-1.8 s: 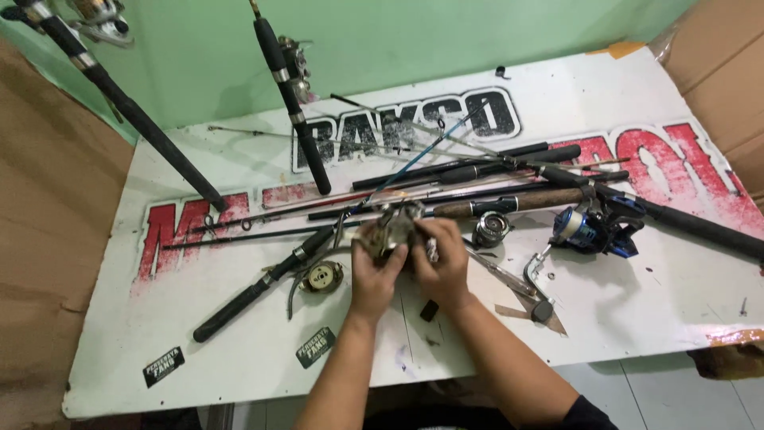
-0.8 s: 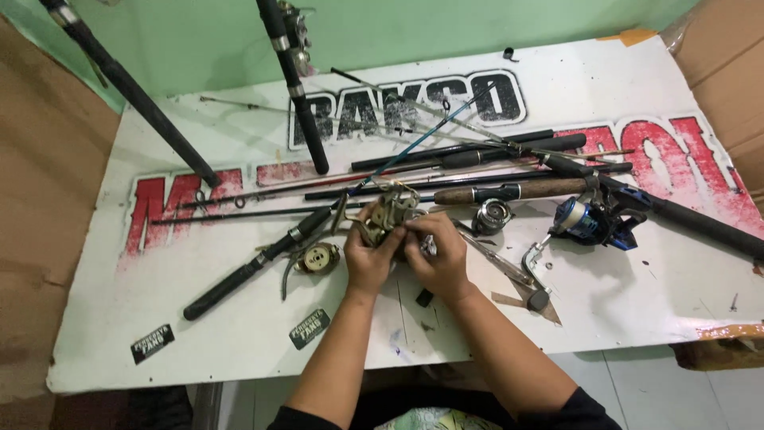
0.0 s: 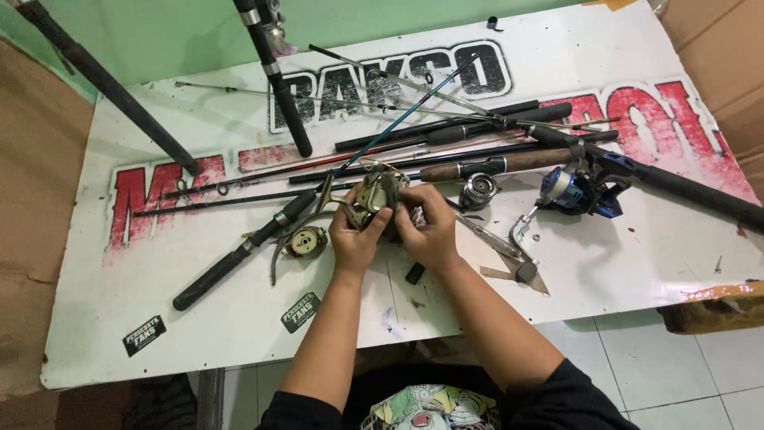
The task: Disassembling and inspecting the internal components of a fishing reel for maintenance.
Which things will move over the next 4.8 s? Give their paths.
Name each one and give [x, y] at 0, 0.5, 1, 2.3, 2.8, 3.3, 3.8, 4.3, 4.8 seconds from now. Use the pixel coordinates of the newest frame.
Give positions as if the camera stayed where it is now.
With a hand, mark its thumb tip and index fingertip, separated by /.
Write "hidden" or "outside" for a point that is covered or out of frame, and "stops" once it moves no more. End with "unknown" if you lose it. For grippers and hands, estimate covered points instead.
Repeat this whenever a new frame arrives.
small gray cleaning cloth: [411, 208] [413, 212] [404, 205] [416, 221] [414, 224] [416, 223] [416, 228] [420, 225] [421, 223]
left hand: [393, 211]/[366, 187] [389, 213]/[364, 188] [390, 217]/[367, 192] [357, 203]/[355, 181] [382, 209]/[368, 180] [380, 208]/[367, 173] [383, 214]/[373, 175] [377, 215]/[379, 180] [367, 218]/[379, 180]
right hand: [400, 201]/[399, 191] [399, 204]/[400, 193] [397, 212]/[398, 202] [404, 214]/[407, 208] [398, 214]/[404, 210] [404, 214]/[410, 208] [400, 211]/[403, 209] [402, 212]/[406, 206] [403, 208]/[406, 200]

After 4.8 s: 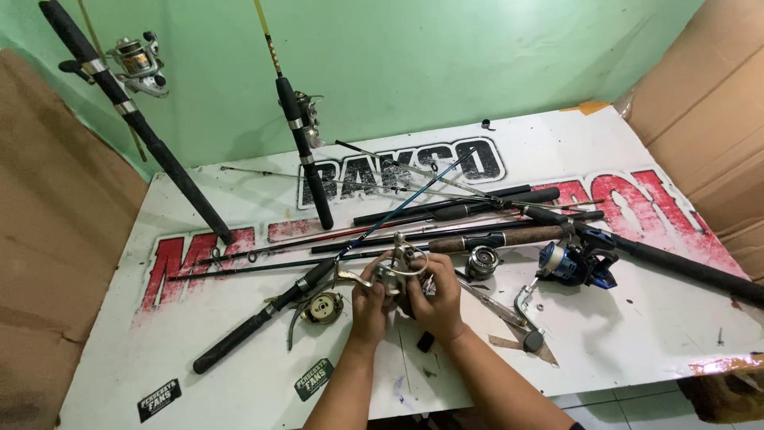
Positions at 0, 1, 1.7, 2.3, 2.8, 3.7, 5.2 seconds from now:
right hand: [408, 271]/[410, 264] [404, 275]/[406, 270] [409, 271]/[411, 268] [404, 279]/[409, 277] [404, 276]/[408, 273] [413, 270]/[411, 264] [399, 280]/[404, 278]

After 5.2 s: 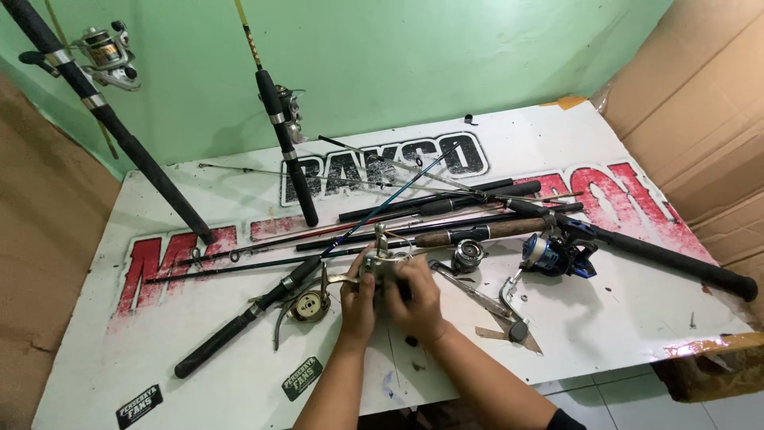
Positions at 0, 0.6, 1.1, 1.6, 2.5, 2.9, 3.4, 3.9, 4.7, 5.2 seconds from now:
small gray cleaning cloth: [400, 284] [398, 285] [400, 289] [408, 284] [400, 287] [409, 282] [410, 280] [416, 276] [409, 284] [407, 285]
right hand: [386, 276]/[391, 273] [387, 276]/[390, 272] [392, 279]/[393, 275] [395, 274]/[396, 270] [391, 280]/[393, 276] [396, 274]/[397, 274] [397, 273]/[398, 270] [401, 264]/[403, 260] [395, 276]/[400, 275] [394, 276]/[398, 273]

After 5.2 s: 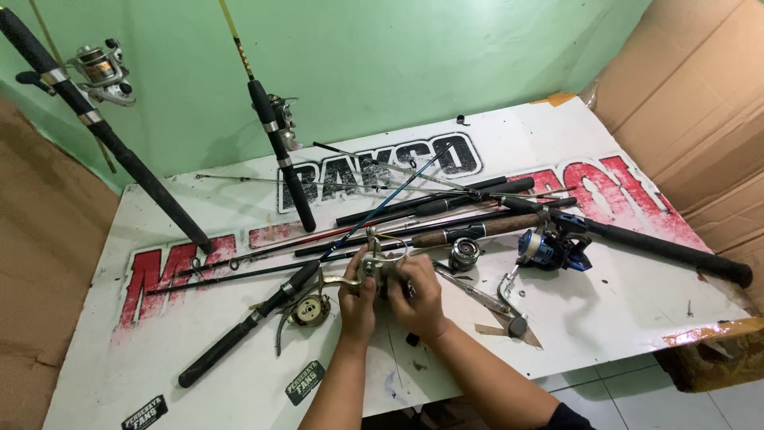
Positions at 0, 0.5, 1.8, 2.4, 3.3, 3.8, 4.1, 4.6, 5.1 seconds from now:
small gray cleaning cloth: [402, 284] [404, 280] [405, 283] [393, 285] [387, 282] [388, 277] [388, 282] [388, 277] [396, 281]
left hand: [369, 274]/[362, 240] [379, 280]/[365, 247] [364, 273]/[367, 256] [356, 264]/[370, 257] [356, 268]/[365, 249] [360, 267]/[366, 246] [364, 274]/[368, 252] [355, 274]/[366, 252] [348, 269]/[368, 252]
right hand: [389, 276]/[393, 273] [391, 273]/[396, 271] [390, 281]/[390, 271] [386, 277]/[384, 269] [383, 279]/[376, 269] [387, 278]/[384, 266] stops

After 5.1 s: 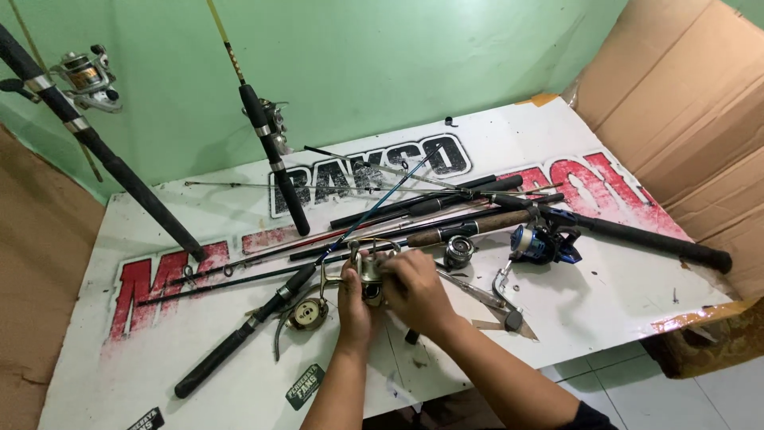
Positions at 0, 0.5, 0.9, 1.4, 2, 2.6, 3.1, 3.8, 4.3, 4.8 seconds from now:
left hand: [344, 272]/[362, 254] [345, 271]/[364, 255] [348, 269]/[366, 253] [358, 273]/[368, 254] [355, 273]/[364, 253] [351, 272]/[363, 253] [347, 271]/[366, 252] [349, 271]/[364, 253] [349, 273]/[361, 254] [382, 283]/[369, 258]

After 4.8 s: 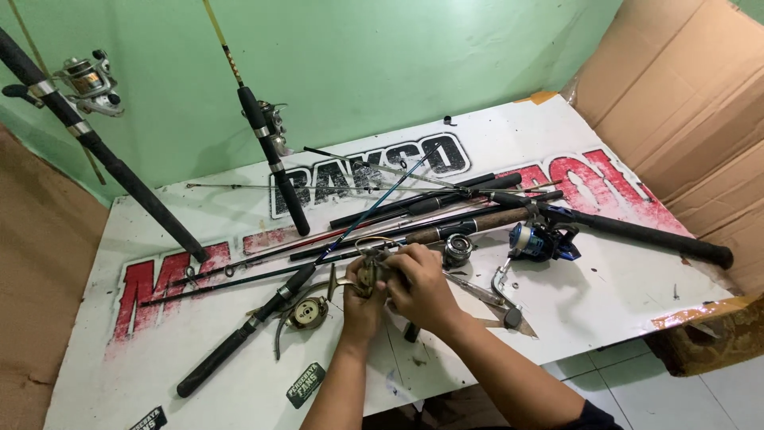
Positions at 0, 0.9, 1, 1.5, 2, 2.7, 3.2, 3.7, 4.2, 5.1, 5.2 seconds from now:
small gray cleaning cloth: [389, 271] [388, 274] [388, 273] [388, 273] [383, 276] [381, 273] [381, 271] [396, 279] [390, 277] [377, 283] [377, 280]
left hand: [383, 283]/[370, 258] [381, 294]/[368, 259] [384, 294]/[371, 259] [375, 282]/[363, 262] [381, 277]/[372, 264] [376, 288]/[366, 263] [376, 285]/[368, 266] [380, 281]/[366, 260] [367, 274]/[362, 257] [359, 275]/[363, 256] [358, 274]/[362, 256]
right hand: [390, 278]/[385, 265] [389, 279]/[383, 267] [389, 278]/[382, 268] [393, 275]/[386, 267] [390, 278]/[381, 270] [389, 276]/[380, 267] [388, 277]/[379, 269] [396, 279]/[389, 270] [391, 280]/[385, 276] [383, 284]/[374, 275] [384, 286]/[376, 277]

